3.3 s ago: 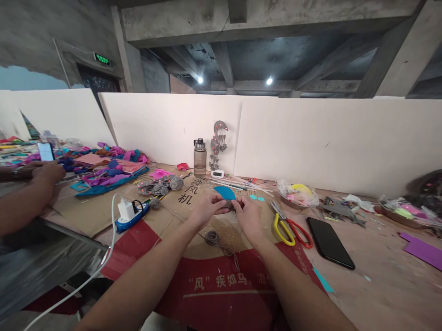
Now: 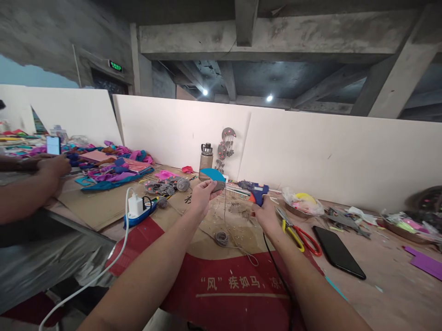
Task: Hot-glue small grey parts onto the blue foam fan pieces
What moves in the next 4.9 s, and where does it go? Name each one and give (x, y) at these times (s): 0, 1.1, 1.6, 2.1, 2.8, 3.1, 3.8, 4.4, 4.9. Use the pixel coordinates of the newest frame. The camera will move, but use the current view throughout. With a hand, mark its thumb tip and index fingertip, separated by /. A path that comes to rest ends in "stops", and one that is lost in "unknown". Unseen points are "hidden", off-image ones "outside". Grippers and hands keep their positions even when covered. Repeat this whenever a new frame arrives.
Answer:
blue foam crescent partly wrapped in grey yarn: (215, 177) (212, 176) (212, 176) (212, 175) (222, 183) (219, 183) (221, 183) (220, 180) (214, 175)
blue hot glue gun: (256, 191) (245, 190) (245, 190) (248, 189) (261, 186) (257, 187) (262, 186) stops
left hand: (218, 180)/(216, 185) (216, 180)/(212, 186) (216, 180)/(213, 185) (215, 180)/(212, 185) (223, 189)/(222, 191) (221, 188)/(220, 190) (223, 188)/(220, 192) (222, 185)/(219, 190) (219, 179)/(217, 183)
right hand: (253, 204)/(254, 199) (245, 203)/(245, 194) (245, 202)/(246, 194) (246, 201)/(246, 190) (253, 195)/(256, 196) (250, 197)/(253, 197) (254, 195)/(256, 194) (252, 195)/(254, 194) (256, 191)/(257, 192)

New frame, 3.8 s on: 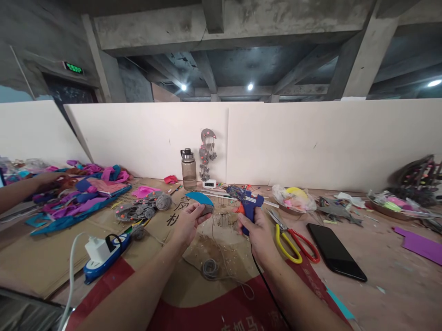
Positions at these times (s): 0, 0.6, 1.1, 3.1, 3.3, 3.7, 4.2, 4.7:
blue foam crescent partly wrapped in grey yarn: (202, 200) (201, 198) (191, 194) (193, 194) (201, 196) stops
blue hot glue gun: (247, 200) (246, 200) (246, 200) hidden (254, 206) (250, 208) (248, 208) (244, 221)
left hand: (205, 206)/(203, 210) (203, 204)/(201, 209) (197, 200)/(196, 202) (198, 201)/(197, 205) (205, 204)/(202, 209) stops

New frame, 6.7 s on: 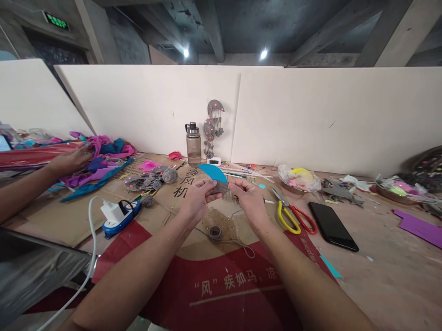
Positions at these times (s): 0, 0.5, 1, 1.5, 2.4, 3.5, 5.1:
blue foam crescent partly wrapped in grey yarn: (215, 174) (217, 175) (226, 177) (234, 180) (220, 173) (184, 163) (197, 165)
small coil of grey yarn: (215, 233) (215, 233) (216, 233) (215, 233) (215, 234) hidden (233, 278)
left hand: (218, 183)/(215, 185) (219, 182)/(216, 184) (231, 192)/(222, 182) (224, 185)/(220, 184) (208, 174)/(206, 177) (177, 168)/(177, 171) (190, 169)/(189, 171)
right hand: (230, 184)/(228, 186) (229, 186)/(228, 189) (226, 187)/(225, 190) (229, 187)/(228, 191) (228, 189)/(229, 193) (277, 174)/(267, 176) (253, 183)/(254, 185)

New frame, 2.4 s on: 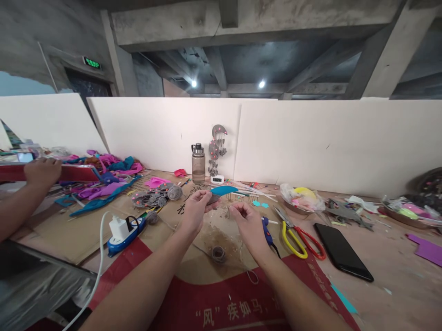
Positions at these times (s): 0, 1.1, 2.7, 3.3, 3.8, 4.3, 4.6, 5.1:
blue foam crescent partly wrapped in grey yarn: (223, 191) (190, 181) (202, 183) (208, 184) (215, 186) (224, 190) stops
blue hot glue gun: (265, 228) (265, 228) (265, 228) (254, 225) (257, 195) (243, 209) stops
small coil of grey yarn: (218, 254) hidden (237, 305) (238, 300) stops
left hand: (212, 192)/(210, 195) (183, 186)/(182, 188) (195, 187)/(194, 189) (199, 188)/(199, 189) (206, 189)/(205, 192) (216, 196)/(214, 197) stops
right hand: (232, 208)/(232, 212) (274, 194)/(267, 196) (255, 202)/(256, 204) (254, 226)/(256, 225) (255, 201)/(257, 197) (240, 217)/(240, 213) (239, 218)/(240, 216) (240, 219)/(239, 217)

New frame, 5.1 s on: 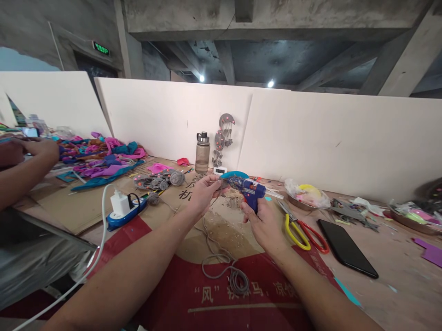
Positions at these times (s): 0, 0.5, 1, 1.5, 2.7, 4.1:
blue foam crescent partly wrapped in grey yarn: (233, 176) (232, 175) (230, 172) (226, 172) hidden (240, 182)
blue hot glue gun: (249, 190) (250, 190) (253, 190) (254, 190) (235, 207) (235, 207)
right hand: (245, 203)/(244, 201) (245, 202)/(244, 202) (247, 202)/(247, 201) (248, 202)/(248, 202) (232, 194)/(238, 192) (239, 188)/(238, 193)

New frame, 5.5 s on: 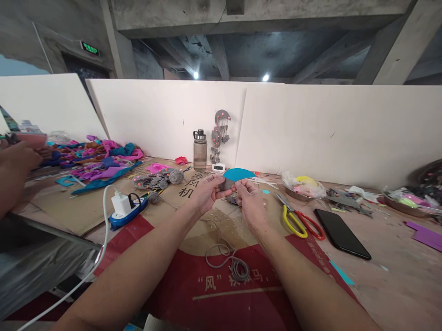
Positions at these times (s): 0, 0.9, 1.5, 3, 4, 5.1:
blue foam crescent partly wrapped in grey yarn: (237, 175) (228, 178) (225, 174) (227, 173) (188, 159) (199, 172)
left hand: (225, 178)/(225, 180) (231, 188)/(229, 192) (229, 184)/(223, 185) (228, 181)/(224, 182) (191, 165)/(189, 167) (202, 176)/(200, 179)
right hand: (236, 182)/(236, 188) (234, 186)/(231, 186) (235, 185)/(233, 184) (238, 182)/(236, 185) (232, 183)/(230, 189) (201, 229)/(199, 232)

